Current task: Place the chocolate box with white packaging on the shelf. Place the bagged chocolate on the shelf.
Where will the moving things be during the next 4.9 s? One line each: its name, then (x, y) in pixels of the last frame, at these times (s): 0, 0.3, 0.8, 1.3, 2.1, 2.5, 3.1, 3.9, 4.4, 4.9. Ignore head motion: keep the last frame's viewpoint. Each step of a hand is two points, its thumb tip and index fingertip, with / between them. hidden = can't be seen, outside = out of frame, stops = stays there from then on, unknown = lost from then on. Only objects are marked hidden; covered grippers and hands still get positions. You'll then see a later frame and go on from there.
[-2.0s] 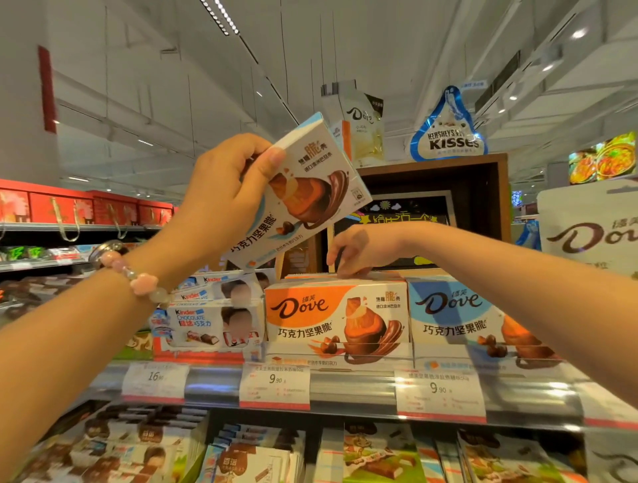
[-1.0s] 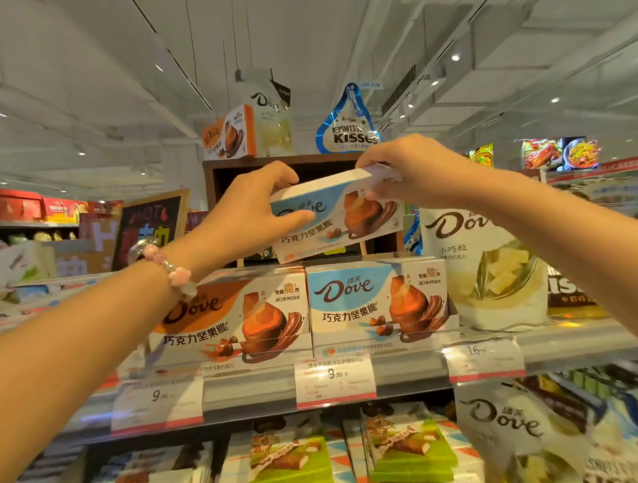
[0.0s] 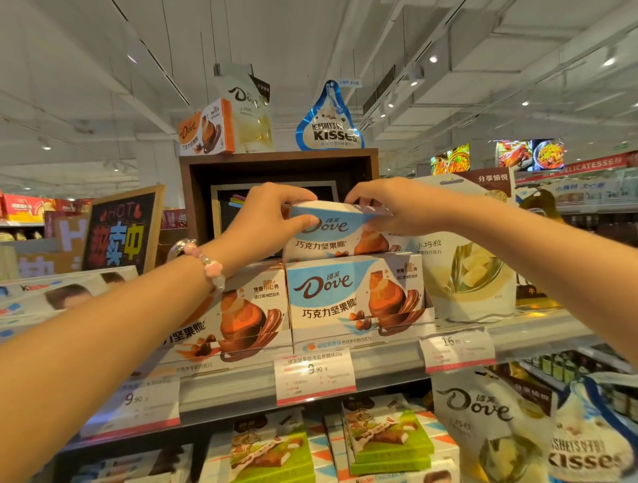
white Dove chocolate pouch: (467, 254) (467, 254) (467, 254) (467, 254) (467, 254) (467, 254) (467, 254) (495, 234) (601, 279) outside
brown Hershey's Kisses bag: (538, 224) (538, 224) (538, 224) (538, 224) (538, 224) (538, 224) (538, 224) (581, 243) outside outside
left hand: (318, 215)/(323, 199) (312, 281)/(296, 207) (298, 287)/(297, 246) (300, 282)/(290, 225) (298, 279)/(308, 266) (298, 281)/(307, 268) (444, 231)/(395, 191) (486, 210)/(481, 196) (597, 232)/(570, 213) (605, 462)/(584, 410)
right hand: (361, 224)/(344, 199) (361, 215)/(338, 196) (357, 200)/(326, 187) (344, 217)/(321, 208) (329, 272)/(330, 262) (322, 265)/(329, 253) (545, 223)/(558, 194) (564, 217)/(565, 227) (625, 240)/(627, 239) outside/(606, 411)

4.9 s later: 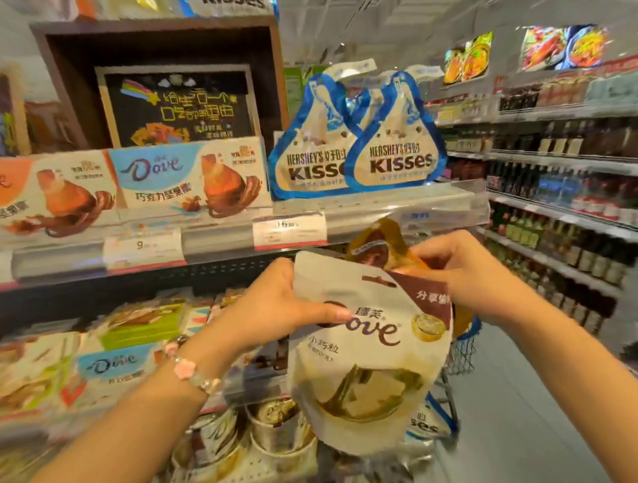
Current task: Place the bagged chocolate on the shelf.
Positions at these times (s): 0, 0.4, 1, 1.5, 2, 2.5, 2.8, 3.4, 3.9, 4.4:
white Dove chocolate pouch: (367, 354) (341, 382) (315, 378) (313, 387) (292, 381) (294, 409) (297, 414) (359, 379) hidden hidden
white Dove chocolate pouch: (345, 302) (345, 302) (346, 294) (367, 297) (459, 331) (358, 365) (365, 370) (426, 359) (464, 370) (457, 375)
brown Hershey's Kisses bag: (399, 261) (350, 301) (304, 305) (304, 312) (282, 290) (311, 295) (316, 292) (321, 325) (338, 304) (349, 308)
left hand: (350, 312)/(357, 276) (335, 337)/(335, 318) (305, 345)/(304, 322) (303, 355)/(302, 335) (284, 338)/(273, 337) (294, 338)/(302, 350) (311, 347)/(314, 361) (308, 328)/(318, 319) (312, 306)/(318, 298) (325, 325)/(335, 313)
right hand: (393, 275)/(387, 279) (389, 303)/(376, 324) (352, 314)/(354, 308) (370, 310)/(371, 310) (443, 313)/(428, 309) (385, 348)/(367, 348) (386, 347)/(369, 345) (444, 345)/(428, 343) (480, 357)/(472, 352) (471, 359)/(461, 358)

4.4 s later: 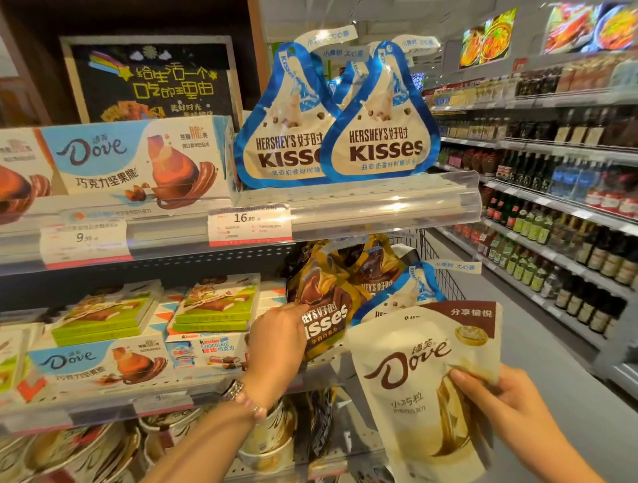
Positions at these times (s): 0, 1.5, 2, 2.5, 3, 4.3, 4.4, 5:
white Dove chocolate pouch: (429, 393) (379, 358) (333, 363) (332, 367) (301, 316) (299, 325) (306, 333) (339, 409)
blue Hershey's Kisses bag: (409, 294) (409, 294) (428, 319) (435, 310) (397, 164) (303, 137) stops
left hand: (297, 326)/(309, 313) (348, 333)/(353, 316) (304, 335)/(306, 318) (310, 328)/(318, 318) (289, 274)/(290, 269) (282, 287)/(287, 279) (287, 297)/(294, 290) (333, 365)/(320, 373)
right hand: (448, 374)/(436, 372) (414, 352)/(399, 345) (419, 329)/(439, 288) (422, 312)/(438, 307) (406, 178)/(417, 175) (329, 127)/(352, 69) (340, 143)/(357, 88) (411, 371)/(408, 377)

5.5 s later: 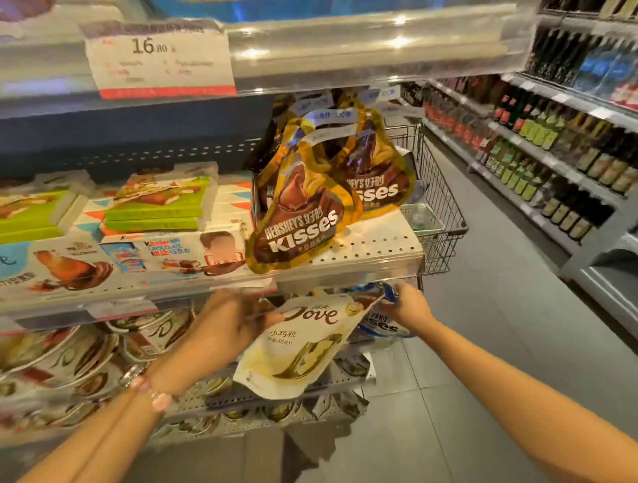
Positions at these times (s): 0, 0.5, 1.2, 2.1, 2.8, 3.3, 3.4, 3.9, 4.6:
white Dove chocolate pouch: (297, 344) (275, 389) (242, 392) (256, 374) (290, 343) (275, 346) (282, 344) (294, 328) (340, 246)
blue Hershey's Kisses bag: (381, 314) (356, 317) (318, 320) (377, 343) (409, 241) (406, 243) (408, 243) (414, 220) (351, 62)
brown Hershey's Kisses bag: (295, 325) (295, 325) hidden (351, 298) (378, 197) (371, 195) (369, 195) (377, 170) hidden
left hand: (287, 316)/(276, 318) (262, 361)/(226, 384) (222, 366)/(219, 374) (233, 344)/(220, 368) (261, 309)/(234, 326) (255, 308)/(221, 334) (259, 309)/(222, 334) (266, 283)/(279, 281) (292, 199)/(301, 195)
right hand: (375, 300)/(385, 296) (365, 288)/(362, 292) (307, 302)/(309, 302) (380, 297)/(369, 296) (413, 191)/(427, 212) (411, 196)/(408, 208) (409, 197)/(398, 195) (430, 169)/(411, 160) (357, 65)/outside

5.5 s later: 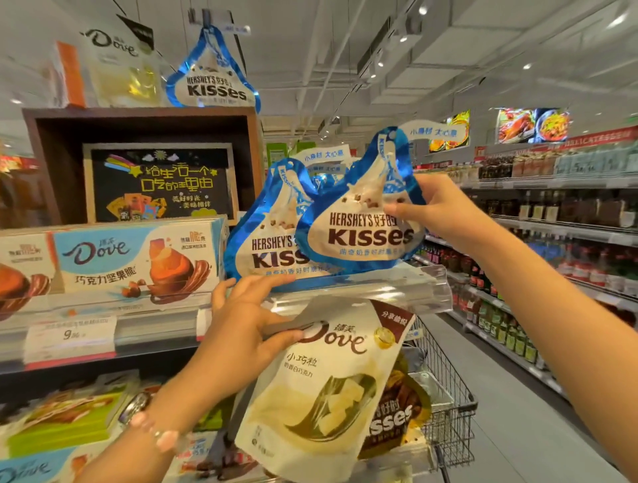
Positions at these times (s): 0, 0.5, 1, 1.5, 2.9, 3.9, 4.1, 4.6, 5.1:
white Dove chocolate pouch: hidden hidden hidden (414, 402) outside outside outside outside outside
white Dove chocolate pouch: (324, 388) (318, 392) (328, 397) (332, 469) outside outside stops
blue Hershey's Kisses bag: (364, 211) (358, 231) (359, 226) (363, 241) stops
left hand: (310, 338)/(306, 337) (305, 342)/(296, 351) (307, 347)/(311, 342) (312, 413)/(303, 420) outside outside outside outside outside/(207, 480)
right hand: (382, 205)/(378, 195) (373, 224)/(372, 220) (387, 226)/(404, 195) (381, 417)/(411, 366) outside outside outside outside outside

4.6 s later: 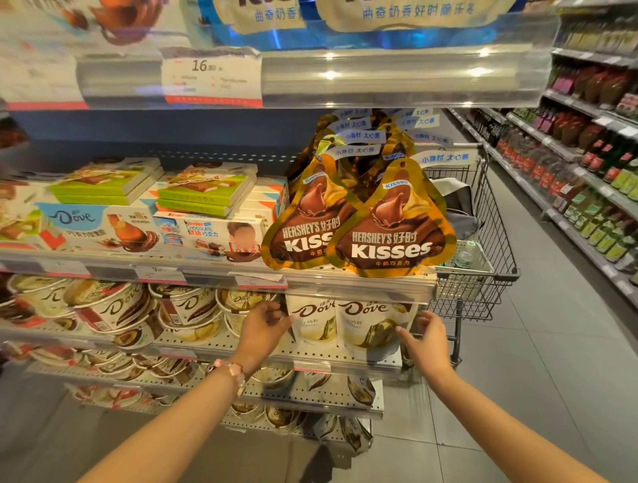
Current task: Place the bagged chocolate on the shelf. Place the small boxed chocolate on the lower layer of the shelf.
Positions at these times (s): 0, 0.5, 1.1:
stack of small green and white chocolate boxes: (105, 182) (105, 182) (120, 180)
left hand: (293, 318)/(282, 308) (212, 260)/(208, 251) (122, 174)/(90, 156)
right hand: (397, 327)/(418, 312) (287, 281)/(281, 279) (182, 179)/(253, 160)

